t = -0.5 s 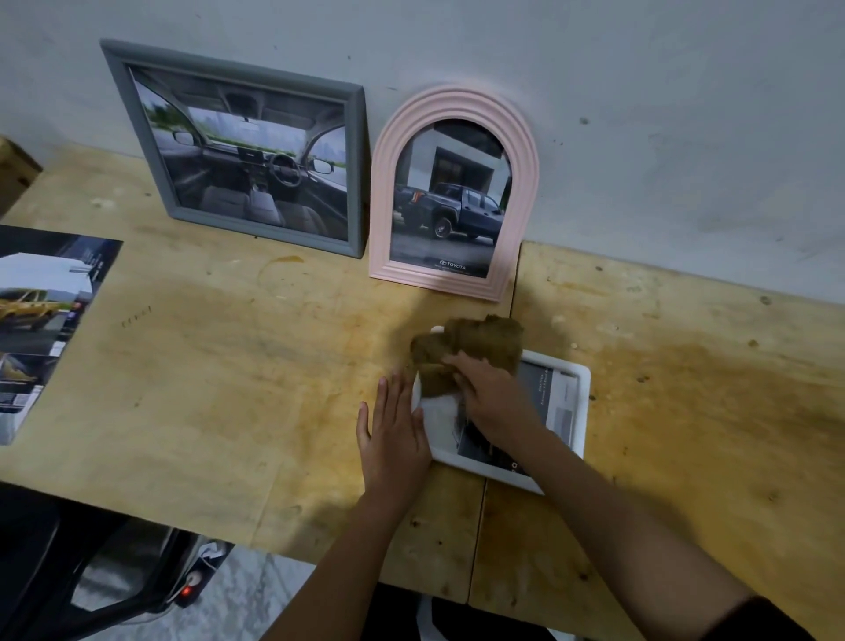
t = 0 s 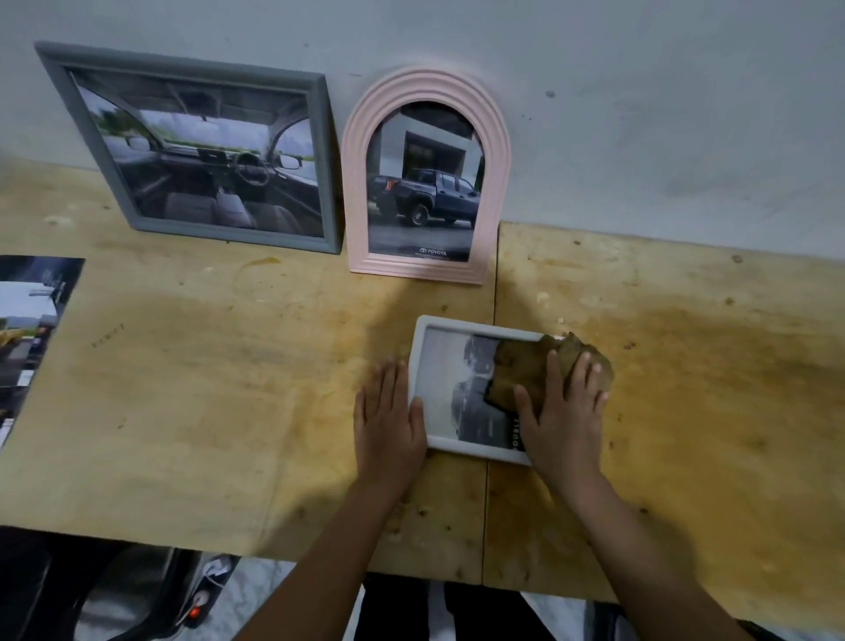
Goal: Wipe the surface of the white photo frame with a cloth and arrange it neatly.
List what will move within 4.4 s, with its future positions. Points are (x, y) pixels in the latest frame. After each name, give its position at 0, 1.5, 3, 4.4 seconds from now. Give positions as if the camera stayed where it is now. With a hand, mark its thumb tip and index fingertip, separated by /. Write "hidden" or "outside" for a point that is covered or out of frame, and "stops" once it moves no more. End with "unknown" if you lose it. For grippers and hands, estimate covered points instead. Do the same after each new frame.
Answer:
white photo frame: (486, 393) (486, 393) (522, 364) (666, 242)
brown cloth: (547, 373) (523, 435) (685, 448) (685, 448)
left hand: (416, 399)/(397, 359) (411, 397)/(394, 357) (391, 328)/(420, 316) (619, 178)/(609, 167)
right hand: (519, 385)/(550, 357) (527, 410)/(538, 433) (584, 427)/(602, 391) (759, 223)/(712, 227)

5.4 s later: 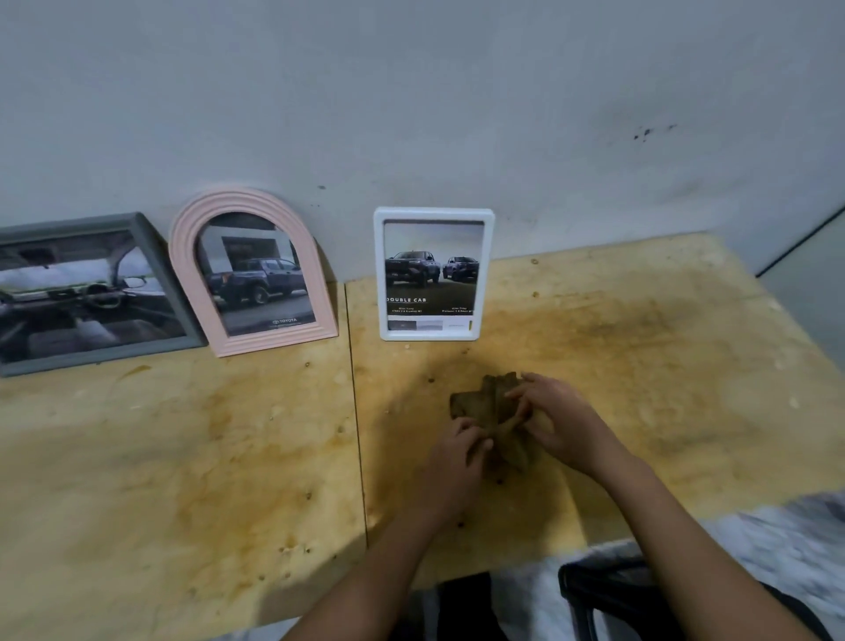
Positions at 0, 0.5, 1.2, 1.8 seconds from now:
brown cloth: (499, 418) (468, 402) (304, 559) (336, 448)
left hand: (487, 439)/(495, 438) (417, 347)/(413, 361) (206, 552)/(211, 543) (249, 405)/(247, 402)
right hand: (522, 422)/(519, 419) (473, 341)/(492, 344) (358, 497)/(377, 488) (386, 378)/(379, 373)

